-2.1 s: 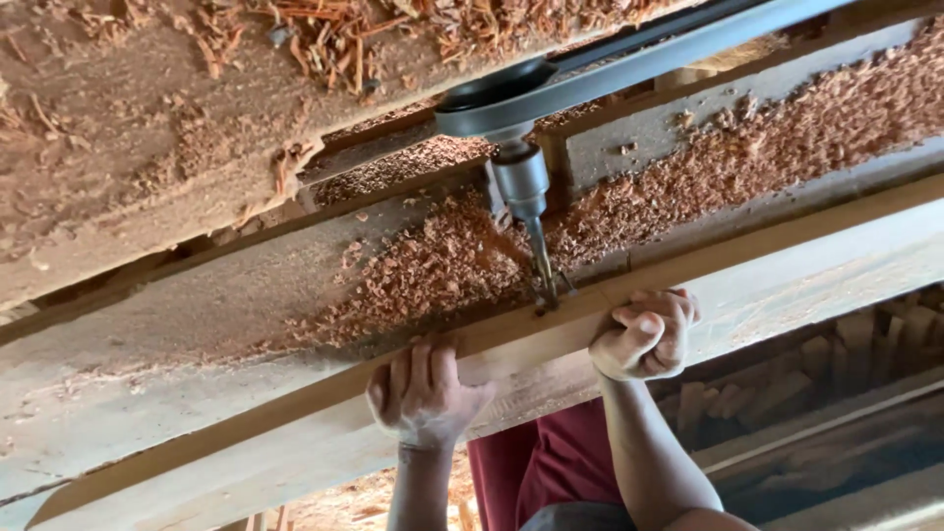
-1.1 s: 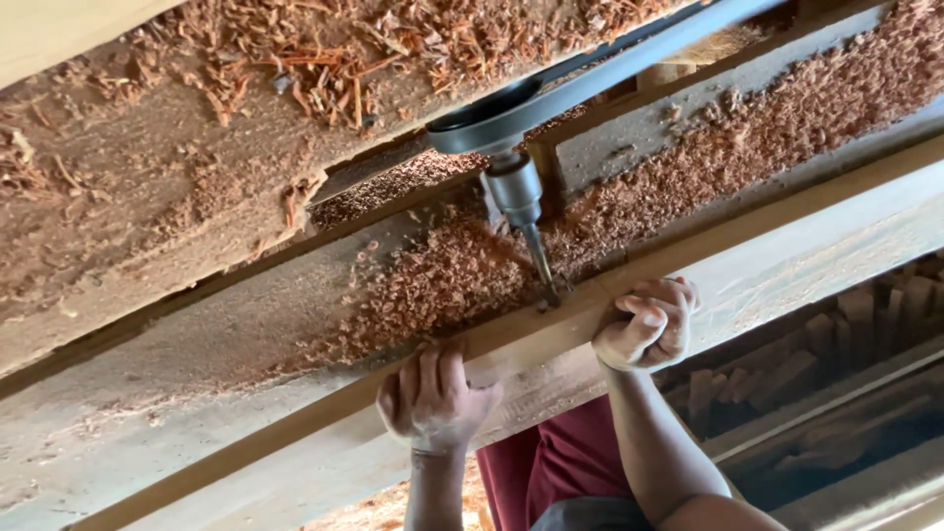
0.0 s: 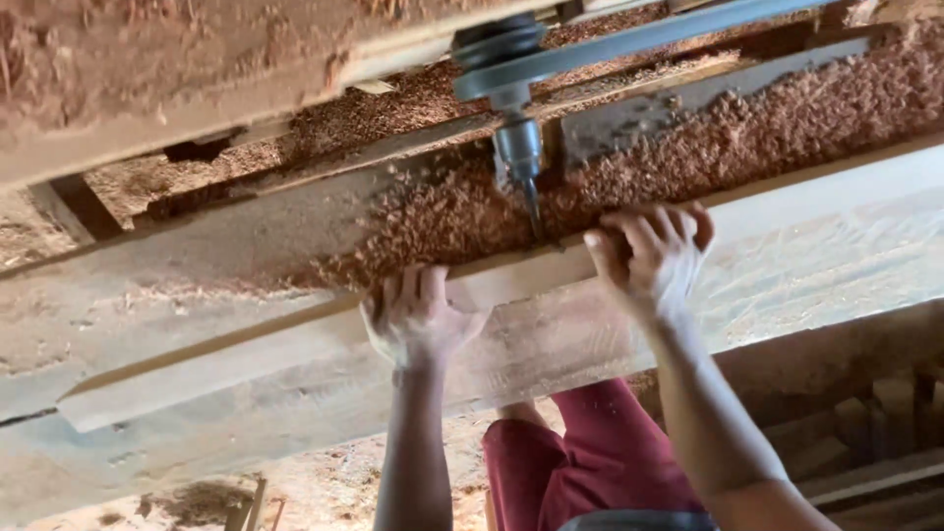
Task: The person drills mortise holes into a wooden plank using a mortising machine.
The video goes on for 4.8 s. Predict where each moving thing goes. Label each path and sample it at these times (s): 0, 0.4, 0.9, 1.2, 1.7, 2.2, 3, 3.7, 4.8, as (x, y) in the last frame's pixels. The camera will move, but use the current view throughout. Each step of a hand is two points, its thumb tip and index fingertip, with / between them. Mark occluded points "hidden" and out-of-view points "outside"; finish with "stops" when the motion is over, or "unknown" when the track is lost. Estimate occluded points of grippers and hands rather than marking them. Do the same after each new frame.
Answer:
long pale wooden plank: (531, 276) (529, 257) (539, 298) (540, 299) (535, 289) (542, 288) (535, 288) (533, 283) (546, 288)
left hand: (489, 281)/(437, 288) (479, 279)/(440, 264) (467, 323)/(431, 295) (461, 313)/(434, 313) (479, 322)/(435, 309) (474, 311)/(434, 304) (479, 291)/(435, 308) (470, 289)/(421, 299) (462, 294)/(435, 298)
right hand: (602, 226)/(613, 223) (585, 214)/(614, 219) (598, 258)/(602, 256) (599, 257)/(605, 270) (598, 243)/(603, 257) (603, 251)/(604, 255) (605, 258)/(604, 250) (620, 240)/(641, 229) (638, 243)/(654, 240)

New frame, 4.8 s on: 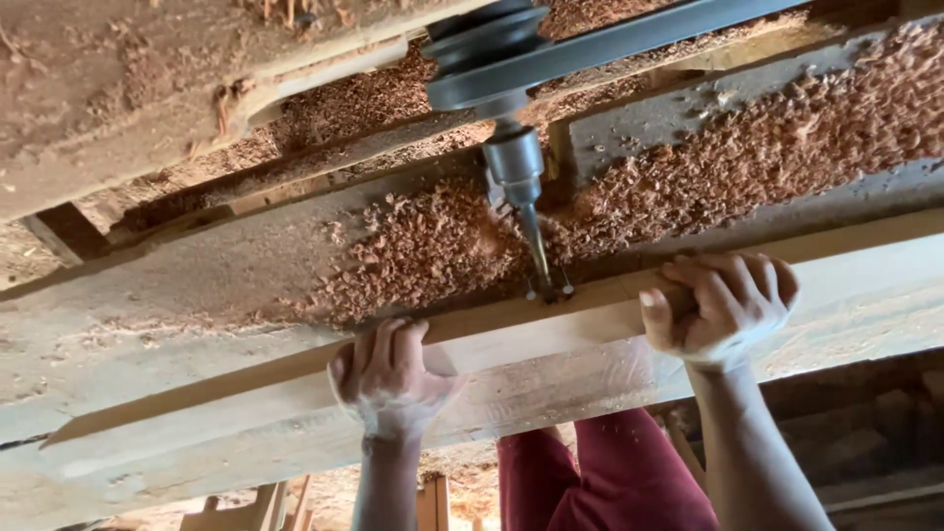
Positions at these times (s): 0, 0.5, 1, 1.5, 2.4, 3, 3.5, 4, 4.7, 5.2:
left hand: (445, 330)/(417, 332) (427, 318)/(416, 322) (427, 330)/(418, 334) (434, 320)/(407, 333) (417, 338)/(413, 340) (443, 339)/(406, 345) (451, 338)/(407, 342) (432, 343)/(401, 338) (437, 356)/(400, 338) (439, 344)/(405, 366)
right hand: (651, 285)/(673, 275) (644, 303)/(667, 300) (649, 284)/(671, 275) (652, 298)/(673, 279) (633, 294)/(659, 283) (634, 288)/(658, 282) (640, 291)/(665, 279) (633, 295)/(659, 278) (629, 303)/(656, 284) (616, 289)/(646, 271)

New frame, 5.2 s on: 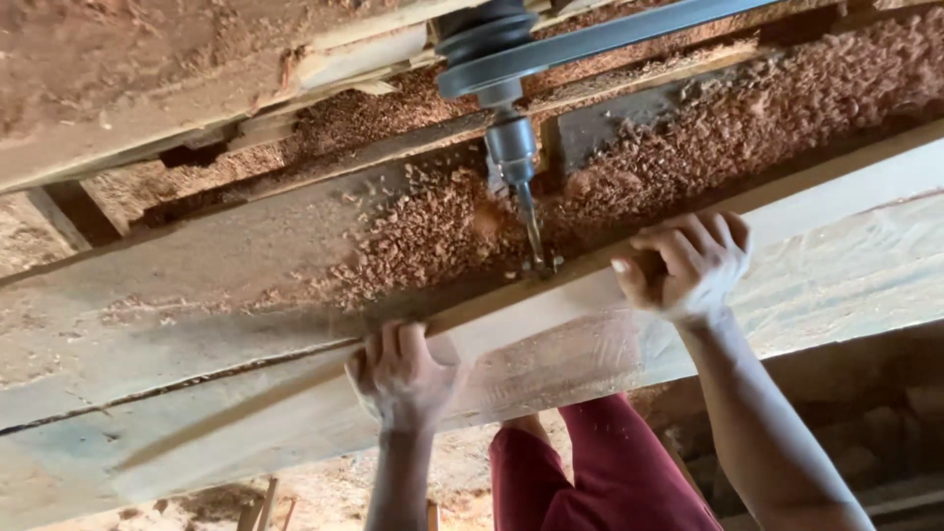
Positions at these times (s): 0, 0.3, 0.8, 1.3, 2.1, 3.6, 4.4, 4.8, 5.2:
long pale wooden plank: (543, 304) (541, 299) (538, 279) (539, 308) (539, 305) (543, 310) (534, 297) (542, 318) (542, 312)
left hand: (454, 318)/(422, 339) (455, 317)/(420, 328) (431, 304)/(413, 305) (456, 317)/(416, 332) (414, 305)/(413, 315) (470, 332)/(435, 330) (412, 296)/(410, 297) (462, 328)/(433, 341) (481, 333)/(436, 337)
right hand: (621, 250)/(646, 239) (627, 254)/(648, 240) (628, 243)/(654, 229) (634, 271)/(657, 245) (645, 277)/(666, 253) (636, 261)/(655, 250) (632, 274)/(659, 256) (638, 274)/(656, 256) (628, 268)/(649, 246)

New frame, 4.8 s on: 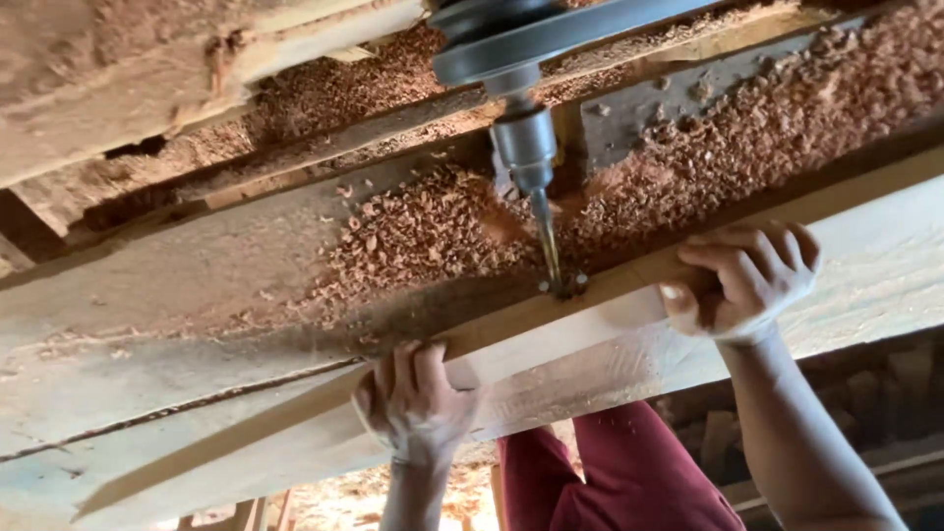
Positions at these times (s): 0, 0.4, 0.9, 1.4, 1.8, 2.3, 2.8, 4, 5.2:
long pale wooden plank: (561, 327) (560, 319) (565, 307) (555, 318) (556, 315) (557, 328) (559, 321) (534, 337) (550, 337)
left hand: (469, 339)/(437, 355) (491, 343)/(441, 350) (446, 306)/(426, 316) (475, 338)/(433, 342) (454, 334)/(438, 346) (471, 342)/(433, 358) (471, 338)/(441, 350) (449, 370)/(409, 368) (484, 351)/(449, 352)
right hand: (671, 277)/(688, 253) (658, 269)/(679, 240) (685, 271)/(709, 244) (662, 274)/(682, 245) (654, 266)/(675, 232) (665, 280)/(686, 259) (662, 267)/(682, 251) (631, 292)/(681, 257) (638, 286)/(655, 274)

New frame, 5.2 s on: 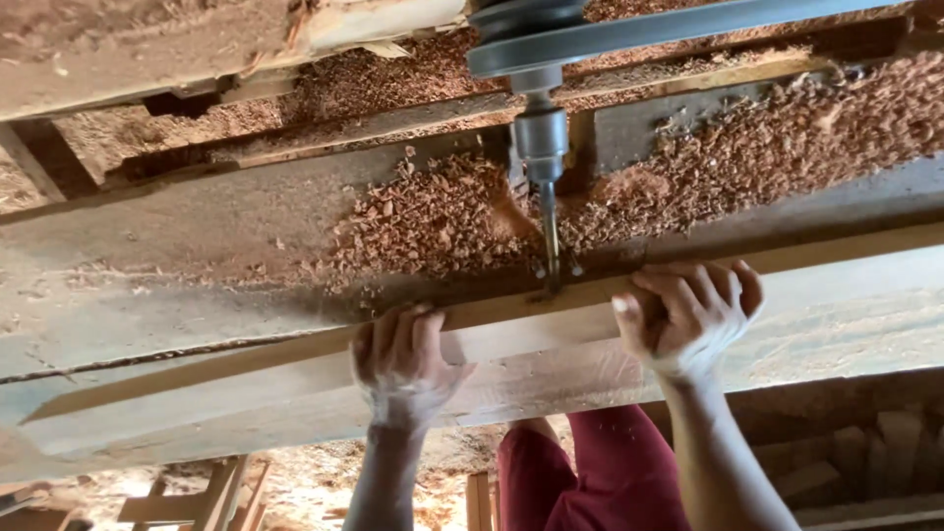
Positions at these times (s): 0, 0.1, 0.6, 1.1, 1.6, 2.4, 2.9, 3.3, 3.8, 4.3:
long pale wooden plank: (537, 322) (538, 321) (541, 324) (538, 316) (537, 315) (537, 308) (530, 305) (530, 297) (529, 323) (542, 323)
left hand: (476, 326)/(444, 322) (472, 325)/(442, 322) (466, 329)/(438, 319) (481, 328)/(436, 319) (466, 322)/(433, 312) (458, 313)/(426, 314) (456, 307)/(420, 299) (464, 307)/(419, 292) (454, 324)/(421, 323) (453, 331)/(419, 316)
right hand: (623, 286)/(643, 279) (625, 294)/(643, 278) (644, 262)/(650, 288) (664, 309)/(651, 280) (656, 315)/(650, 279) (656, 310)/(649, 272) (625, 257)/(633, 255) (606, 269)/(643, 255) (617, 290)/(636, 286) (630, 277)/(644, 290)

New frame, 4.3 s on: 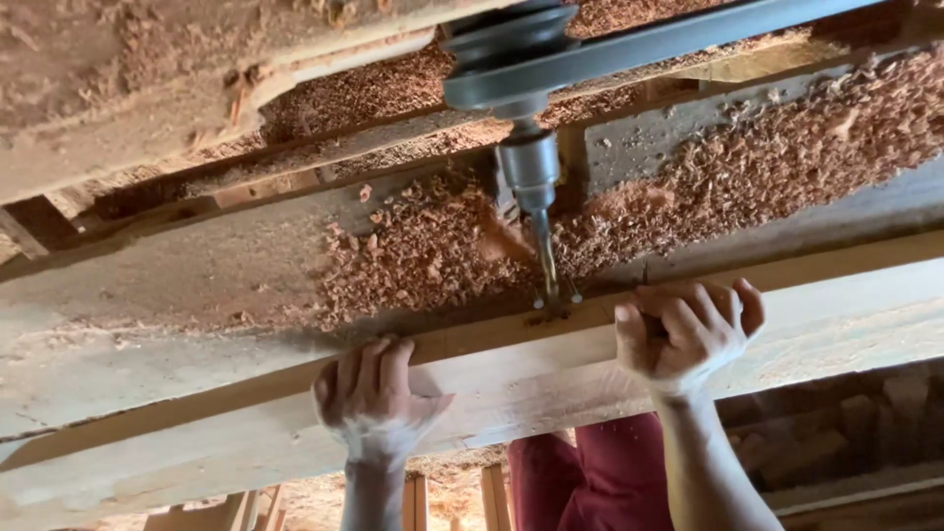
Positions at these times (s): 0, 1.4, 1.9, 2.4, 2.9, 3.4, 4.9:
left hand: (445, 357)/(408, 344) (442, 361)/(406, 350) (431, 352)/(406, 356) (438, 334)/(404, 341) (442, 344)/(404, 352) (457, 355)/(407, 342) (445, 338)/(407, 332)
right hand: (627, 297)/(641, 306) (629, 289)/(635, 295) (632, 287)/(637, 295) (633, 286)/(640, 293) (620, 275)/(640, 287) (626, 280)/(644, 295) (646, 282)/(653, 290)

